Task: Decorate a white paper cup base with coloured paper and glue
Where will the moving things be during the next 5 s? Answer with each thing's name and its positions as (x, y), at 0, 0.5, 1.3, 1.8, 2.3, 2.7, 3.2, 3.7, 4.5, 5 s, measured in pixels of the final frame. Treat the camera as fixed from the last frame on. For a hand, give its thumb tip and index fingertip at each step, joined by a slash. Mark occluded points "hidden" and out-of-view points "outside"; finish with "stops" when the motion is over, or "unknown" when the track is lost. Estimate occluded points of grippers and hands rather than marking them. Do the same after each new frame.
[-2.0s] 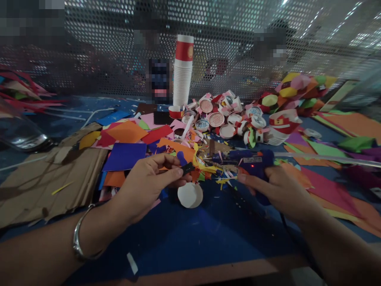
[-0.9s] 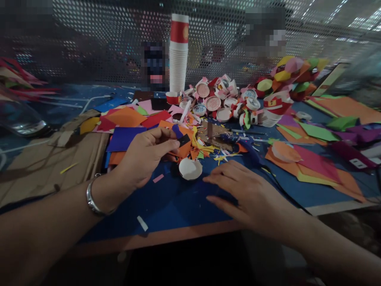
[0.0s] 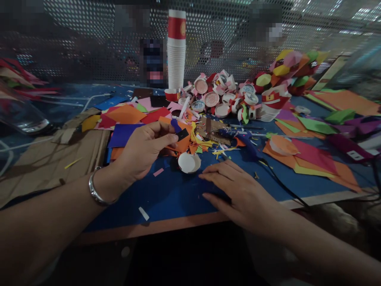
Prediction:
blue paper strip with black square: (180, 131) (180, 131) (182, 132) (181, 132) (182, 132) (182, 132) (193, 146) (200, 158) (199, 161) (200, 161)
small blue paper piece: hidden hidden hidden hidden hidden (213, 203) (213, 188) (207, 168) (206, 171) hidden
left hand: (182, 138)/(176, 136) (182, 139)/(176, 135) (182, 139)/(177, 135) (182, 140)/(178, 136) (182, 139)/(178, 137) (182, 138)/(177, 136) (195, 152)/(187, 149) (206, 165)/(195, 163) (205, 167)/(197, 164) (207, 169)/(200, 165)
right hand: (207, 191)/(199, 178) (208, 189)/(201, 184) (222, 210)/(211, 193) (214, 208)/(210, 187) (222, 209)/(213, 201) (223, 208)/(216, 209) (227, 191)/(222, 194) (209, 164)/(209, 173) stops

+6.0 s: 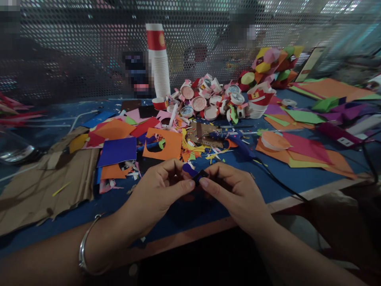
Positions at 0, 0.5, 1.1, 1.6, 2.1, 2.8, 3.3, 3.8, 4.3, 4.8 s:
white paper cup base: (183, 174) (183, 174) (183, 174) (180, 165) (192, 171) (198, 174) (199, 168) (197, 166) (196, 166) (201, 169)
blue paper strip with black square: (195, 173) (195, 175) (197, 169) (200, 165) (199, 163) (197, 173) (194, 169) (192, 168) (192, 167) (195, 170)
small blue paper piece: hidden hidden (211, 175) (213, 170) (212, 169) (209, 178) (205, 181) stops
left hand: (201, 182)/(194, 180) (194, 178)/(190, 174) (177, 166)/(175, 164) (174, 158)/(168, 160) (195, 168)/(187, 156) (200, 175)/(201, 169) (197, 172)/(195, 168) (195, 170)/(195, 164) (193, 170)/(193, 163) (199, 174)/(199, 164)
right hand: (199, 178)/(202, 186) (210, 174)/(205, 177) (217, 172)/(215, 173) (219, 171)/(218, 170) (217, 173)/(216, 169) (221, 186)/(213, 185) (219, 189)/(213, 187) (214, 183)/(212, 180) (214, 183)/(210, 180) (210, 182)/(209, 195)

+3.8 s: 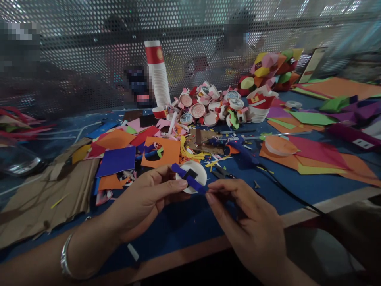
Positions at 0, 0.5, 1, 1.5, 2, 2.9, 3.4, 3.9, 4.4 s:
white paper cup base: (192, 176) (192, 176) (197, 180) (195, 178) (196, 180) (192, 177) (189, 176) (193, 189) (195, 195)
blue paper strip with black square: (189, 178) (188, 177) (191, 180) (192, 180) (192, 181) (189, 178) (184, 178) (186, 188) (188, 194)
small blue paper piece: (202, 190) (202, 189) (203, 191) (203, 191) (203, 192) (202, 192) (197, 191) (196, 201) (195, 207)
left hand: (191, 180)/(192, 174) (189, 180)/(190, 173) (195, 185)/(195, 173) (192, 183)/(193, 173) (194, 186)/(196, 175) (191, 180)/(191, 174) (186, 176)/(187, 174) (193, 192)/(189, 181) (193, 198)/(184, 177)
right hand: (213, 195)/(210, 191) (213, 194)/(208, 191) (208, 193)/(208, 208) (208, 193)/(209, 209) (208, 192)/(209, 209) (211, 192)/(208, 208) (209, 192)/(210, 212) (213, 183)/(215, 197) (211, 188)/(210, 197)

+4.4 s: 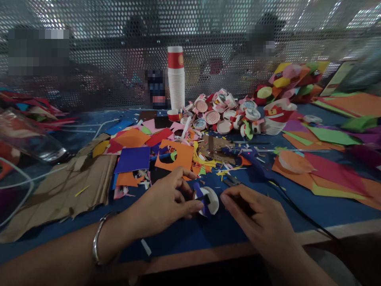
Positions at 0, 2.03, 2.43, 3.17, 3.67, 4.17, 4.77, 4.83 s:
blue paper strip with black square: (202, 199) (205, 205) (205, 205) (205, 205) (205, 205) (204, 198) (223, 218) (223, 217)
orange paper with round cutout: (176, 156) hidden hidden (134, 142) stops
orange rectangular paper sheet: (131, 138) hidden hidden (217, 162) (235, 171) (232, 171) (221, 176) (221, 176)
right hand: (224, 197)/(222, 204) (227, 199)/(227, 206) (226, 199)/(227, 207) (238, 192)/(236, 202) (251, 186)/(247, 200) (245, 185)/(244, 196) (231, 188)/(237, 199) (232, 188)/(238, 198)

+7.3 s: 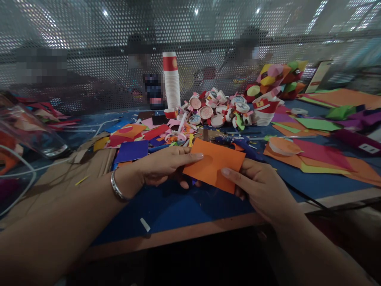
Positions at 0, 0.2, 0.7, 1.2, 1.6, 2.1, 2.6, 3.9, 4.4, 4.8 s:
orange rectangular paper sheet: (214, 165) (214, 165) (213, 163) (215, 165) (212, 166) (218, 182) (218, 182) (221, 172) (213, 186) (211, 185)
left hand: (213, 157)/(210, 168) (214, 158)/(209, 168) (216, 156)/(209, 169) (216, 158)/(210, 167) (210, 158)/(210, 165) (216, 170)/(219, 166) unknown
right hand: (220, 169)/(219, 172) (219, 167)/(218, 172) (222, 164)/(221, 170) (225, 164)/(219, 157) (226, 161)/(221, 155) (218, 167)/(219, 156) (217, 170)/(214, 158) (224, 163)/(223, 151) (223, 161)/(222, 150) (216, 163)/(214, 156)

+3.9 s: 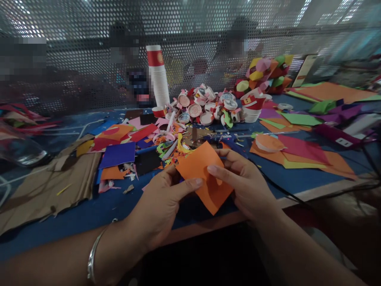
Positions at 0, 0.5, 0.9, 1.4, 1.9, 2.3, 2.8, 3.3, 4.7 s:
white paper cup base: hidden hidden hidden (188, 152) (193, 160) (196, 164) (185, 148) (150, 142) (152, 156)
blue paper strip with black square: hidden hidden hidden (181, 161) hidden hidden hidden (178, 147) hidden
orange rectangular paper sheet: (205, 176) (198, 192) (195, 191) (177, 162) (181, 151) (187, 159) (173, 141) (140, 133) (147, 141)
left hand: (208, 178)/(205, 161) (201, 184)/(194, 162) (197, 185)/(191, 169) (172, 170)/(179, 159) (179, 172)/(191, 168) (183, 176)/(183, 149) (172, 151)/(178, 148) (148, 137)/(152, 134) (150, 151)/(146, 145)
right hand: (208, 167)/(208, 154) (207, 167)/(207, 153) (199, 169)/(199, 160) (207, 153)/(206, 149) (202, 153)/(197, 153) (203, 158)/(200, 155) (195, 141)/(194, 137) (190, 131)/(190, 132) (186, 152)/(179, 148)

